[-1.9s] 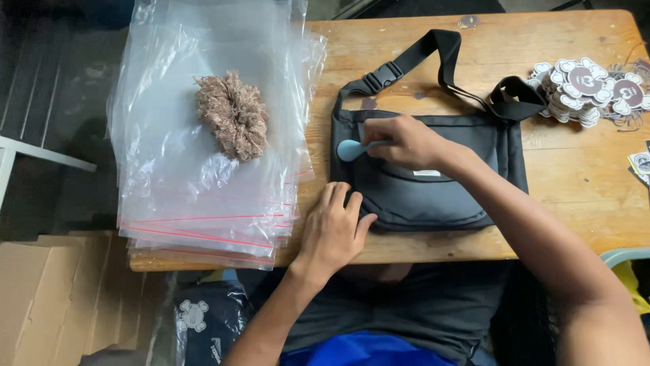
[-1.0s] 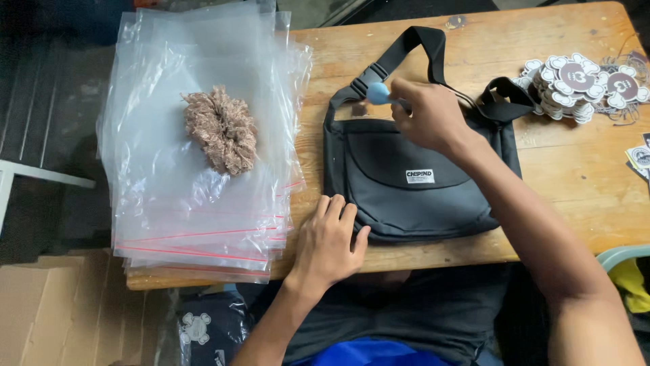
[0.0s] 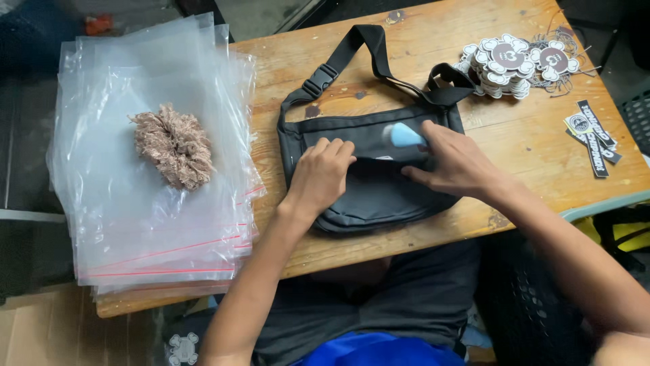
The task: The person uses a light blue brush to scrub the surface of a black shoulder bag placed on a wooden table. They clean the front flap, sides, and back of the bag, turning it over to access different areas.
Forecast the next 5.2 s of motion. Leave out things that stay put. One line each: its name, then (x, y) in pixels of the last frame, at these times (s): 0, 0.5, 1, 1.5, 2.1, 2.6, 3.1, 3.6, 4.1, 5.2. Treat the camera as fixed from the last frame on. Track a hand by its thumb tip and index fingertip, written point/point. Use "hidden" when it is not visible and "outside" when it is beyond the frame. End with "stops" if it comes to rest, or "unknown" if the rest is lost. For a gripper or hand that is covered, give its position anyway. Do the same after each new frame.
light blue brush: (411, 138) (388, 195) (383, 196) (385, 173) (379, 135) (341, 232) (350, 216) (387, 237) (400, 217) (464, 104)
left hand: (352, 159)/(348, 156) (353, 132)/(341, 137) (326, 99)/(319, 101) (327, 145)/(327, 105) (307, 160)/(331, 136) (304, 154)/(332, 132) (314, 159)/(333, 137) (346, 169)/(333, 139) stops
right hand: (411, 171)/(421, 149) (391, 182)/(398, 180) (392, 188)/(396, 186) (395, 196)/(400, 172) (390, 152)/(397, 141) (358, 235)/(343, 231) (365, 222)/(354, 215) (401, 234)/(392, 237) (414, 225)/(404, 220) (470, 119)/(468, 104)

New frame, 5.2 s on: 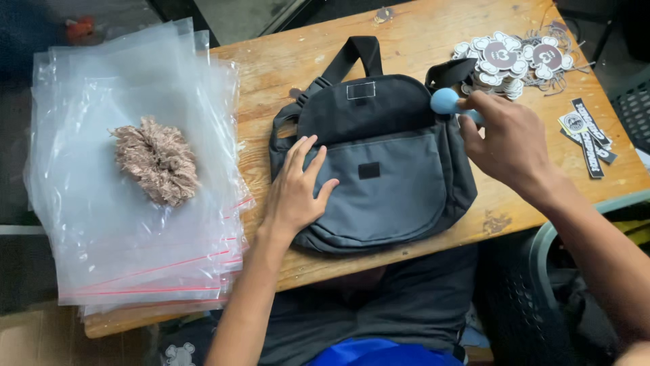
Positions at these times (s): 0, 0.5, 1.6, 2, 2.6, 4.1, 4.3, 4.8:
black shoulder bag: (373, 171) (366, 171) (372, 174) (372, 175) (371, 186) stops
light blue brush: (457, 107) (332, 90) (415, 113) (440, 111) (398, 144) (355, 155) (439, 111) (420, 161)
left hand: (337, 180)/(325, 150) (332, 180)/(318, 149) (336, 181)/(322, 148) (334, 180)/(313, 136) (323, 183)/(323, 173) (334, 190)/(320, 174) stops
right hand: (463, 122)/(461, 107) (351, 102)/(338, 90) (425, 125)/(420, 109) (444, 128)/(446, 99) (401, 154)/(411, 154) (383, 174)/(361, 157) (462, 132)/(451, 116) (443, 178)/(435, 173)

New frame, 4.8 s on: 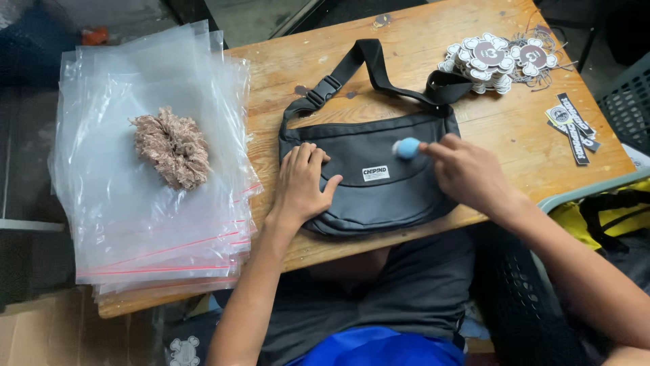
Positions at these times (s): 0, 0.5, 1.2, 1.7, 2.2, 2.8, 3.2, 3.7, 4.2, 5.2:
black shoulder bag: (374, 173) (375, 174) (372, 153) (345, 161) (370, 174) stops
light blue brush: (415, 148) (450, 118) (409, 64) (423, 131) (446, 115) (362, 281) (374, 239) (368, 216) (358, 220) (356, 220)
left hand: (338, 179)/(325, 163) (339, 179)/(329, 165) (370, 102)/(354, 94) (291, 165)/(297, 146) (300, 187)/(272, 140) (324, 194)/(321, 173) stops
right hand: (437, 163)/(429, 159) (444, 143)/(452, 147) (407, 112)/(409, 122) (405, 146)/(419, 157) (442, 137)/(458, 130) (378, 272)/(370, 271) (390, 237)/(383, 233) (377, 226)/(370, 213) (368, 225)/(365, 220) (367, 222)/(367, 219)

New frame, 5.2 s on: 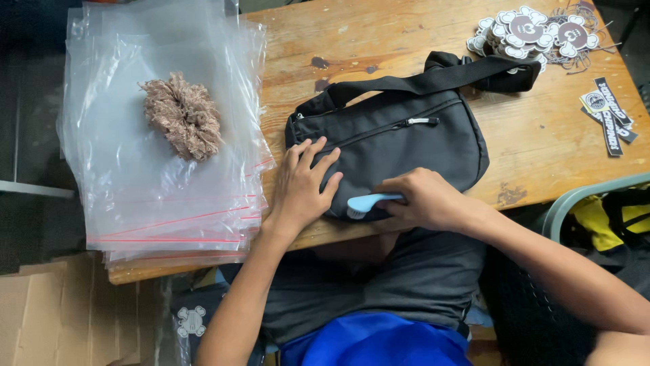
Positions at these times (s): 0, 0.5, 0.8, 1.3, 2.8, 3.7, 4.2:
light blue brush: (373, 201) (387, 162) (390, 165) (391, 187) (330, 147) (426, 87) (408, 88)
left hand: (341, 173)/(338, 151) (341, 173)/(338, 152) (335, 172)/(337, 153) (330, 172)/(339, 153) (323, 187)/(308, 146) (331, 190)/(328, 145) (331, 190)/(330, 146)
right hand: (385, 204)/(385, 201) (398, 176)/(400, 176) (407, 173)/(408, 166) (405, 198)/(399, 189) (340, 155)/(335, 145) (423, 93)/(421, 86) (405, 93)/(403, 83)

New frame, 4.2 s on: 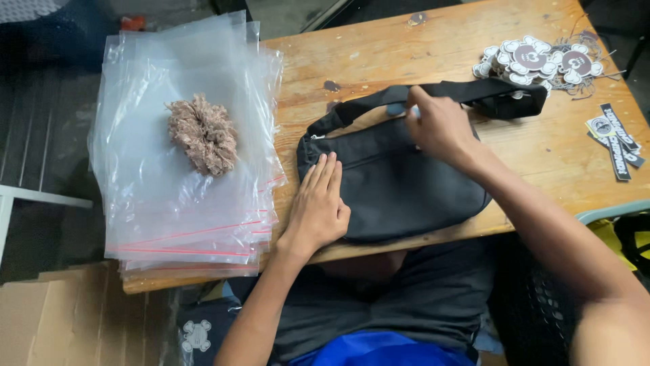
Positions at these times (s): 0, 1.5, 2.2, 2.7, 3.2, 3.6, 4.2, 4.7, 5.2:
light blue brush: (415, 111) (445, 173) (523, 138) (416, 172) (342, 197) (329, 166) (337, 182) (332, 192) (400, 186)
left hand: (340, 206)/(339, 163) (367, 196)/(351, 162) (364, 197)/(350, 161) (311, 185)/(332, 168) (306, 171)/(311, 150) (295, 166)/(293, 142) (303, 177)/(291, 156) (323, 194)/(326, 206) (317, 193)/(297, 212)
right hand: (412, 115)/(411, 106) (456, 183)/(455, 177) (526, 154)/(527, 146) (428, 187)/(429, 181) (354, 206)/(349, 191) (321, 206)/(349, 185) (345, 216)/(352, 197) (349, 201)/(344, 186) (414, 196)/(406, 175)

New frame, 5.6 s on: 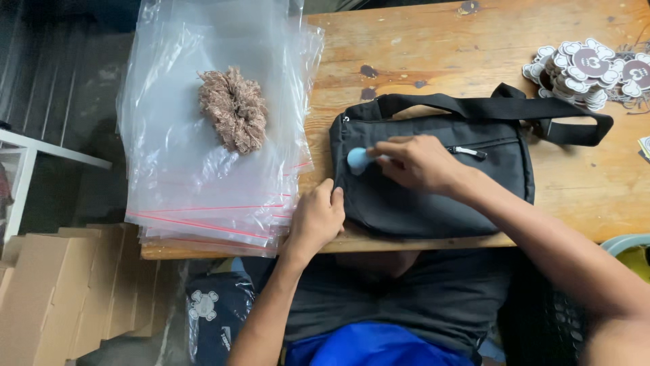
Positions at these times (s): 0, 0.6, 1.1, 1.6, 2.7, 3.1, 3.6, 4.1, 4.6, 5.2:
black shoulder bag: (432, 176) (428, 170) (428, 170) (427, 170) (427, 169) (426, 169) (428, 178) (429, 174) (435, 194) (433, 189)
light blue brush: (367, 158) (353, 140) (358, 139) (405, 150) (536, 152) (465, 141) (459, 125) (439, 100) (451, 107) (501, 120)
left hand: (341, 189)/(339, 205) (339, 189)/(340, 205) (339, 191)/(340, 205) (340, 190)/(340, 203) (435, 191)/(435, 144) (440, 193)/(429, 143) (437, 197)/(429, 148) (386, 104)/(381, 69) (398, 123)/(390, 130) (404, 137)/(393, 139)
right hand: (380, 161)/(377, 159) (369, 145)/(364, 142) (375, 149)/(375, 148) (422, 158)/(416, 157) (541, 168)/(546, 151) (476, 156)/(485, 150) (471, 136)/(479, 136) (444, 111)/(447, 95) (462, 117)/(466, 118) (510, 141)/(512, 136)

